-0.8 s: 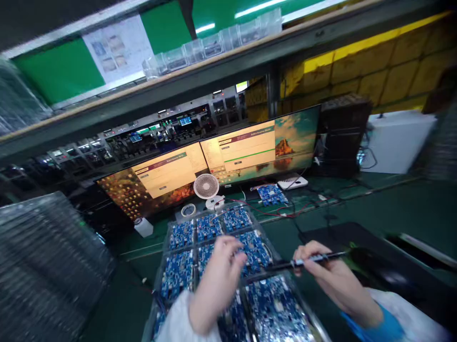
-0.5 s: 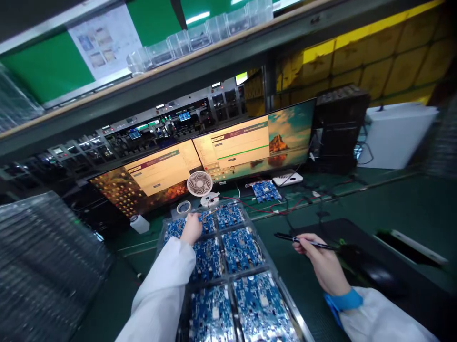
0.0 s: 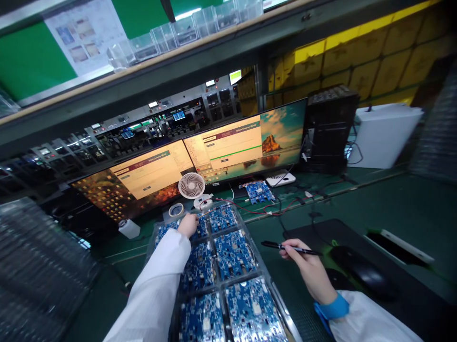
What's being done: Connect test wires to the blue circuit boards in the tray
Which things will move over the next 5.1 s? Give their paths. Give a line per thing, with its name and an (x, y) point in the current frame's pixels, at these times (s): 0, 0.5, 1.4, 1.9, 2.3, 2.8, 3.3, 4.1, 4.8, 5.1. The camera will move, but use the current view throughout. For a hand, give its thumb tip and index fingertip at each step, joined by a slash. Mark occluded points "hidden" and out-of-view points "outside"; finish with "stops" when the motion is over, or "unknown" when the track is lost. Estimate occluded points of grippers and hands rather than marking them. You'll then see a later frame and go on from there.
black marker pen: (291, 248) (290, 248) (275, 209) (260, 210) (277, 204) (274, 207) (276, 204) (273, 269) (292, 248) (283, 248)
red and black test wire: (243, 215) (243, 215) (243, 215) (243, 215) (243, 215) (243, 215) (243, 215) (240, 207) (244, 230) (255, 264)
yellow and black test wire: hidden hidden (232, 217) (228, 212) (239, 212) (240, 218) (240, 218) (244, 211) stops
left hand: (200, 221)/(197, 222) (201, 221)/(198, 222) (210, 217)/(213, 218) (211, 219)/(216, 217) (224, 212)/(225, 211) (226, 213)/(226, 212) (223, 216)/(223, 212) (205, 206)/(204, 207) (217, 227)/(220, 232) (236, 250)/(242, 257)
right hand: (285, 245)/(283, 246) (285, 244)/(282, 247) (268, 214)/(267, 210) (254, 212)/(254, 207) (268, 206)/(269, 200) (268, 210)/(269, 204) (272, 205)/(269, 200) (272, 275)/(259, 270) (281, 257)/(279, 247) (278, 257)/(272, 247)

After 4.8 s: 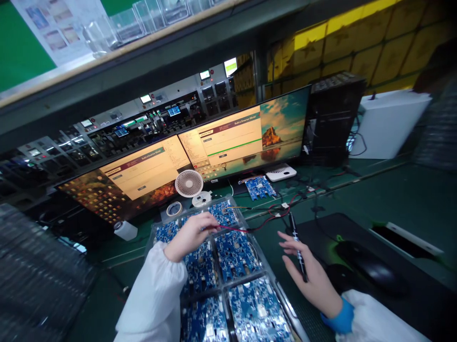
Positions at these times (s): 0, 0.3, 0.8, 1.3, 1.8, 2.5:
black marker pen: (298, 247) (287, 247) (296, 245) (290, 244) (291, 250) (289, 251)
red and black test wire: (246, 230) (260, 267) (256, 233) (251, 214) (258, 207) (257, 209)
left hand: (217, 228)/(221, 233) (239, 253)/(245, 260) (220, 229)/(225, 232) (217, 204)/(218, 204) (230, 197)/(228, 200) (230, 197)/(228, 200)

